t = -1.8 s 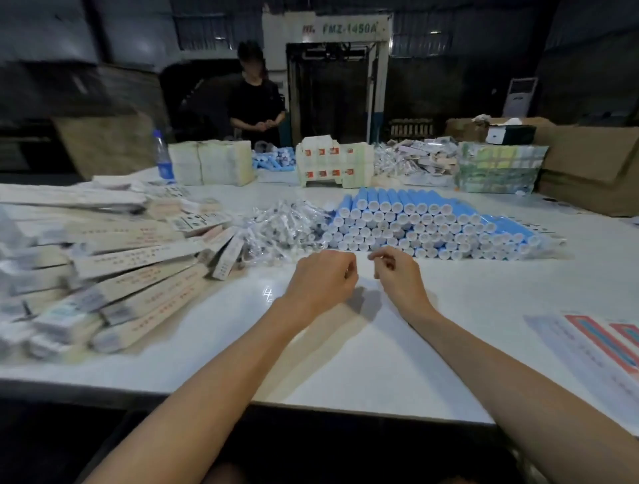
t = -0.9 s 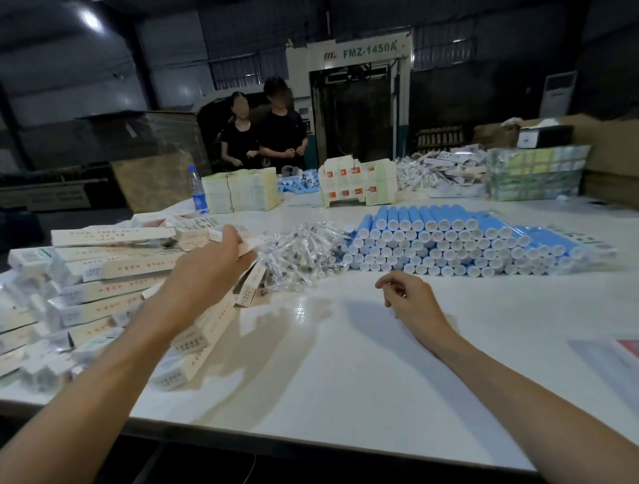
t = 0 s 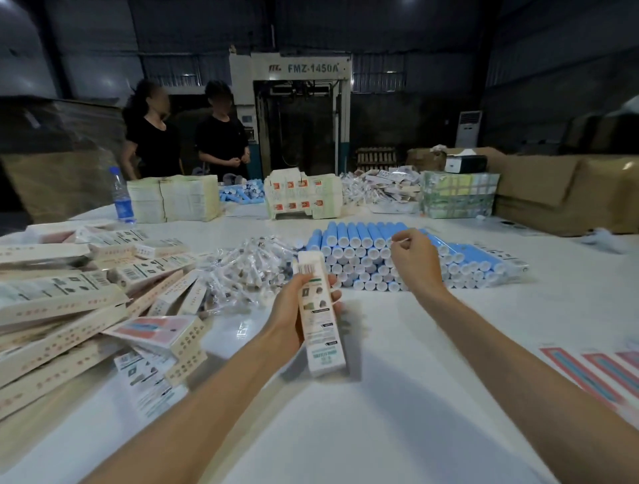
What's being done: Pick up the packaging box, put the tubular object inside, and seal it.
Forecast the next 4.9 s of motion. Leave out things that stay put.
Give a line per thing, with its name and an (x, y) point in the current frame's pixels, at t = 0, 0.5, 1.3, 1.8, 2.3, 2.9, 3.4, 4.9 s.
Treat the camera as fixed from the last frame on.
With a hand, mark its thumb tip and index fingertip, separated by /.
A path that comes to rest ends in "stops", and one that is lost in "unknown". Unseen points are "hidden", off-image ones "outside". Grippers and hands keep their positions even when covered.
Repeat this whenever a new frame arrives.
white printed packaging box: (319, 314) (271, 317) (282, 314) (279, 322) (230, 315) (231, 307) (236, 308) (279, 323)
blue tube: hidden (412, 234) (306, 202) (291, 242) hidden hidden hidden hidden
small white part in clear wrapper: hidden hidden hidden hidden hidden hidden (278, 260) (285, 242)
left hand: (311, 278)/(332, 284) (273, 283)/(283, 278) (299, 282)/(291, 269) (293, 278)/(290, 267) (216, 279)/(217, 278) (230, 272)/(235, 271) (243, 272)/(247, 265) (300, 278)/(295, 267)
right hand: (399, 242)/(396, 235) (411, 230)/(417, 237) (301, 211)/(326, 150) (293, 255)/(285, 222) (277, 266)/(272, 263) (265, 275)/(263, 275) (281, 270)/(281, 259) (280, 248)/(281, 234)

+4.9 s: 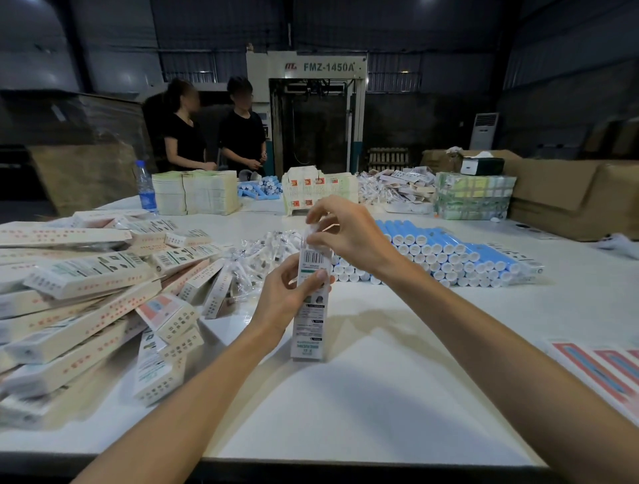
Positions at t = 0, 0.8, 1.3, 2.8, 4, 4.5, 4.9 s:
white printed packaging box: (312, 304) (319, 302) (319, 304) (315, 311) (317, 310) (338, 301) (514, 302)
left hand: (328, 267)/(321, 258) (330, 269)/(317, 239) (333, 271)/(320, 247) (336, 277)/(315, 241) (328, 268)/(313, 246) (323, 268)/(311, 253) (351, 323)/(363, 320)
right hand: (310, 238)/(310, 226) (331, 261)/(324, 247) (342, 241)/(335, 237) (327, 250)/(323, 247) (331, 261)/(321, 253) (341, 282)/(332, 280) (516, 307)/(523, 290)

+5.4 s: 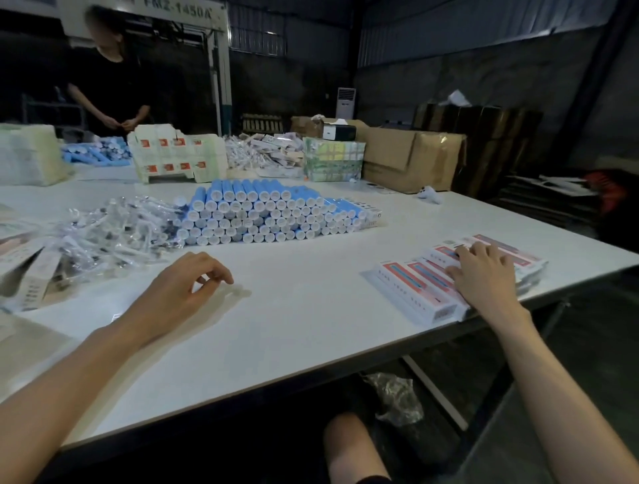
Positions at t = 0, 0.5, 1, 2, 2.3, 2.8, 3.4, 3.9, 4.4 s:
white printed packaging box: outside outside outside (77, 211) (172, 216) (109, 240) (109, 252) (135, 247) (149, 257)
blue tube: hidden hidden hidden hidden hidden hidden (278, 184) (243, 136) (162, 155)
left hand: (217, 282)/(230, 285) (212, 288)/(224, 289) (154, 239)/(145, 234) (81, 233)/(57, 226) (172, 208)/(173, 216) (97, 239)/(116, 243) (91, 243)/(127, 248) (139, 241)/(143, 239) (157, 247)/(157, 239)
right hand: (451, 267)/(461, 251) (298, 230)/(295, 234) (228, 258)/(223, 262) (208, 268)/(203, 273) (213, 263)/(207, 266) (282, 177)/(285, 179) (279, 179)/(288, 176) (242, 135)/(237, 147) (155, 156)/(176, 114)

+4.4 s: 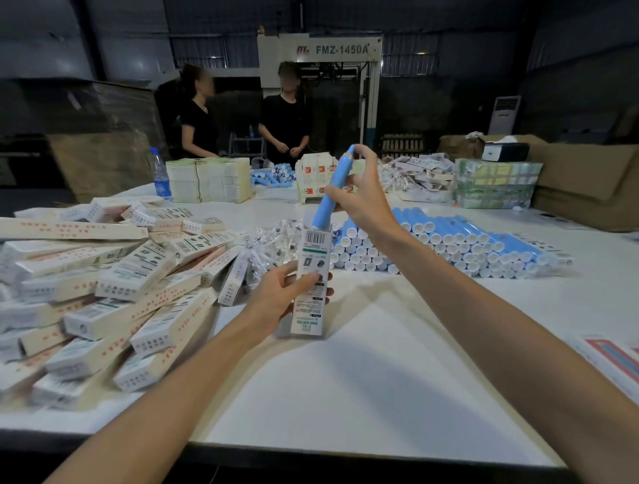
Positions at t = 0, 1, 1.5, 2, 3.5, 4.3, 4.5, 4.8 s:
white printed packaging box: (312, 282) (271, 267) (289, 264) (344, 283) (364, 280) (361, 288) stops
small white part in clear wrapper: hidden hidden (326, 247) (392, 183) hidden hidden hidden hidden
left hand: (319, 275)/(318, 265) (271, 257)/(274, 257) (291, 260)/(292, 253) (350, 275)/(348, 265) (370, 278)/(343, 224) (365, 282)/(349, 234) stops
right hand: (329, 191)/(351, 151) (303, 278)/(307, 271) (337, 259)/(333, 258) (382, 205)/(403, 164) (370, 254)/(372, 228) (366, 220)/(365, 215) (366, 222)/(365, 221) (370, 224)/(363, 220)

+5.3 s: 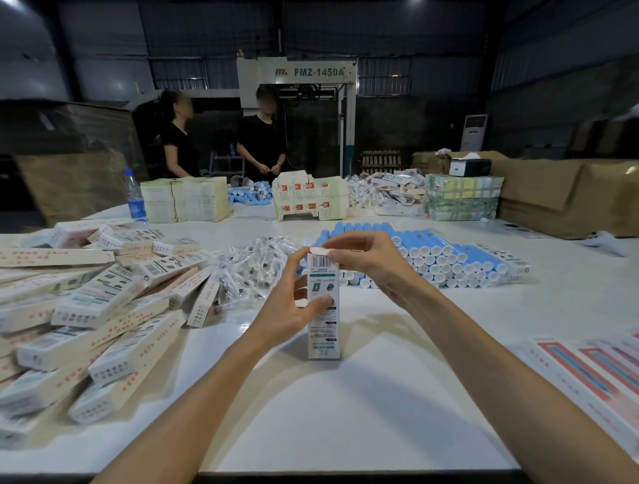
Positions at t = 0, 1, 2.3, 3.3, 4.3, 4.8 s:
white printed packaging box: (323, 303) (322, 304) (366, 289) outside hidden hidden
white printed packaging box: (138, 346) (138, 346) (138, 346) (138, 346) (107, 364) (174, 324)
left hand: (331, 297)/(312, 249) (335, 296)/(312, 248) (341, 321)/(335, 280) (338, 348)/(349, 353) (185, 333)/(161, 317) (172, 329)/(165, 309)
right hand: (329, 255)/(325, 248) (333, 260)/(329, 248) (377, 289)/(382, 283) (498, 304)/(503, 301) (324, 303)/(321, 310) (322, 308)/(319, 313)

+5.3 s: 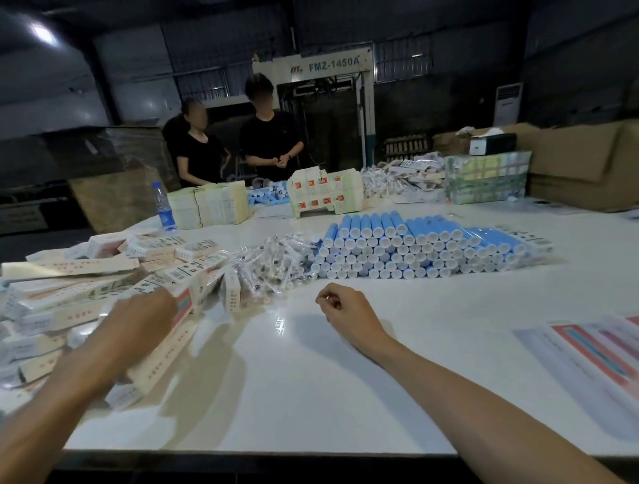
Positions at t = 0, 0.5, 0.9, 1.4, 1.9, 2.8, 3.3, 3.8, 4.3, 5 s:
white printed packaging box: (175, 309) (247, 281) (275, 283) (288, 296) (289, 291) (295, 301) (292, 302) (237, 295) (245, 290) (304, 305)
blue tube: hidden hidden hidden (396, 218) (390, 187) (314, 216) hidden hidden hidden hidden
small white part in clear wrapper: hidden hidden hidden hidden hidden hidden hidden hidden (273, 261) (329, 196)
left hand: (172, 308)/(165, 312) (282, 255)/(254, 255) (297, 267)/(298, 276) (296, 285)/(301, 280) (295, 271)/(309, 271) (311, 273)/(314, 267) (299, 274)/(305, 267) (231, 274)/(232, 279) (245, 266)/(248, 268) (319, 279)/(316, 270)
right hand: (323, 302)/(319, 307) (325, 300)/(320, 302) (390, 212)/(390, 212) (399, 217)/(405, 219) (396, 190)/(398, 201) (309, 223)/(308, 184) (309, 245)/(304, 243) (252, 277)/(253, 275) (282, 268)/(282, 270) (324, 205)/(333, 162)

